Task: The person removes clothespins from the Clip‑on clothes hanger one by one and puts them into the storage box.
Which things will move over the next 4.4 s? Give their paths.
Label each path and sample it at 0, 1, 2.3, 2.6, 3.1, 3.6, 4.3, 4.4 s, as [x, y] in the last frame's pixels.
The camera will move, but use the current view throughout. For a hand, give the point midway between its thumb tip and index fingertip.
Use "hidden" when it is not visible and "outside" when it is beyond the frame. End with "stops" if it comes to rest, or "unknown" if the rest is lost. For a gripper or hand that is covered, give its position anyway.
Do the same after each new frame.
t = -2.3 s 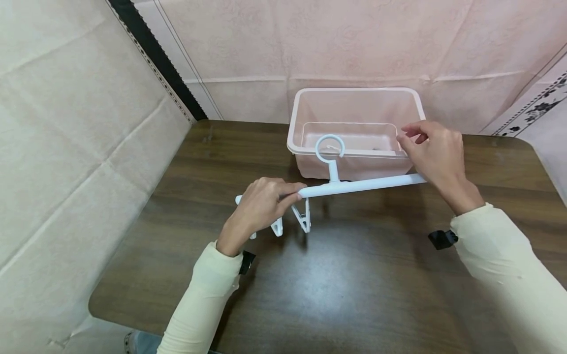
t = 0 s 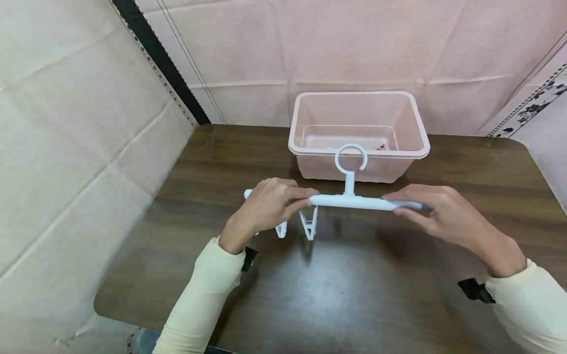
pale blue clip-on hanger: [349, 200] [353, 202] [362, 201] [367, 197] stops
white clothespin: hidden hidden [267, 217] [271, 210] [271, 202] [269, 196] stops
white clothespin: [282, 229] [285, 228] [293, 219] [296, 214] [297, 210] stops
grey-blue clothespin: [309, 225] [312, 227] [321, 223] [325, 218] stops
left hand: [313, 200] [314, 198] [269, 191] [267, 196] [269, 202] [269, 198] [265, 197] [264, 197]
right hand: [388, 207] [394, 210] [405, 210] [408, 208] [406, 204] [410, 203] stops

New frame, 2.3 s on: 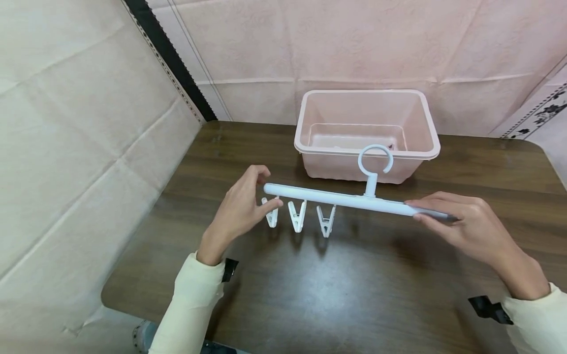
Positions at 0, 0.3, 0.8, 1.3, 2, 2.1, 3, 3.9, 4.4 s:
pale blue clip-on hanger: [369, 202] [374, 198] [376, 195] [378, 193] [378, 195] [377, 195] [378, 193] [381, 200] [380, 200]
white clothespin: [271, 215] [275, 208] [276, 201] [274, 194] [271, 194] [272, 194] [270, 194] [285, 165] [306, 133]
white clothespin: [298, 218] [301, 213] [302, 210] [303, 206] [304, 206] [303, 208] [306, 204] [311, 212] [310, 211]
grey-blue clothespin: [326, 223] [330, 219] [330, 215] [332, 212] [333, 212] [333, 215] [334, 210] [338, 218] [338, 218]
left hand: [274, 190] [272, 194] [274, 200] [274, 196] [270, 196] [269, 195] [264, 198] [278, 167] [302, 134]

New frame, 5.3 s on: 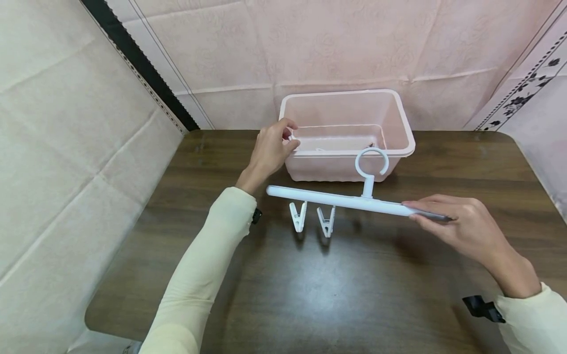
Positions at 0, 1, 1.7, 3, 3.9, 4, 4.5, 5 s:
white clothespin: [299, 218] [297, 212] [295, 209] [298, 206] [291, 206] stops
grey-blue clothespin: [327, 223] [325, 218] stops
left hand: [295, 134] [289, 150] [278, 185] [295, 203] [289, 208] [287, 208] stops

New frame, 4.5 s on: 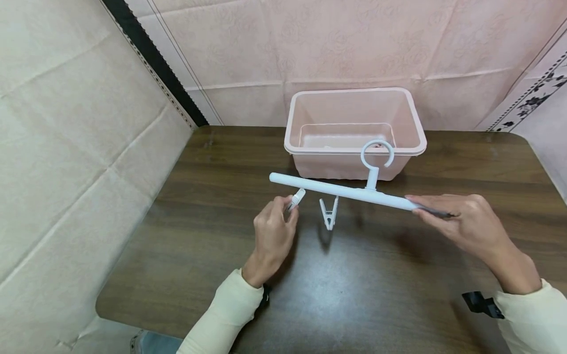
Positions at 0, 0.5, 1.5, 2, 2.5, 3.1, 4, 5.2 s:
white clothespin: [295, 200] [296, 200] [293, 201] [293, 189] [295, 168] [308, 135] [314, 128] hidden
left hand: [291, 203] [292, 205] [288, 203] [288, 189] [289, 167] [299, 134] [307, 128] [309, 132]

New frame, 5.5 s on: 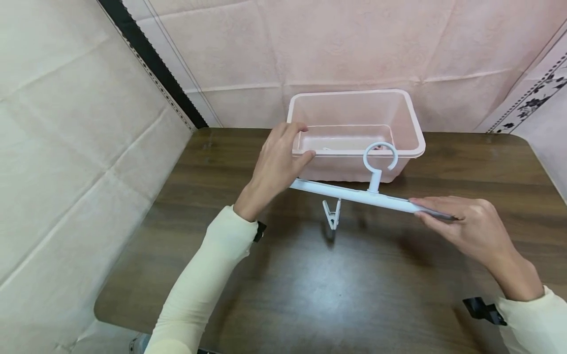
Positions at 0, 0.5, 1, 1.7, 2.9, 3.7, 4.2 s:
grey-blue clothespin: [332, 215] [330, 213] [330, 209] [330, 208] [327, 203] [324, 201] [325, 197]
left hand: [308, 141] [314, 158] [316, 181] [320, 203] [323, 204] [321, 200] [317, 201]

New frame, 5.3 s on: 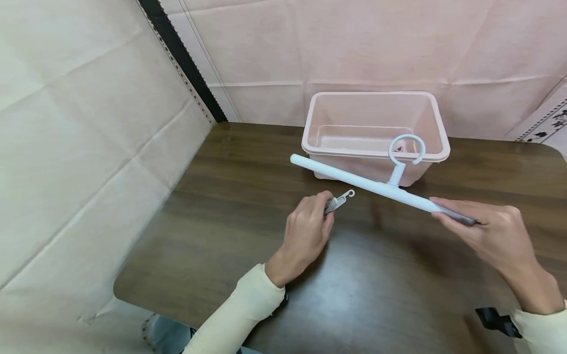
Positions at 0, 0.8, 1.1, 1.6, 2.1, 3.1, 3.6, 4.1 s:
pale blue clip-on hanger: [392, 191] [392, 195] [395, 198] [393, 203] [393, 206] [390, 207] [390, 208] [383, 216]
grey-blue clothespin: [337, 203] [331, 157] [328, 141] [329, 128] [331, 129] hidden hidden hidden
left hand: [329, 203] [324, 154] [322, 140] [323, 128] [324, 127] [330, 131] [331, 140] [332, 160]
right hand: [435, 209] [436, 210] [440, 212] [440, 217] [442, 220] [437, 220] [439, 222] [432, 230]

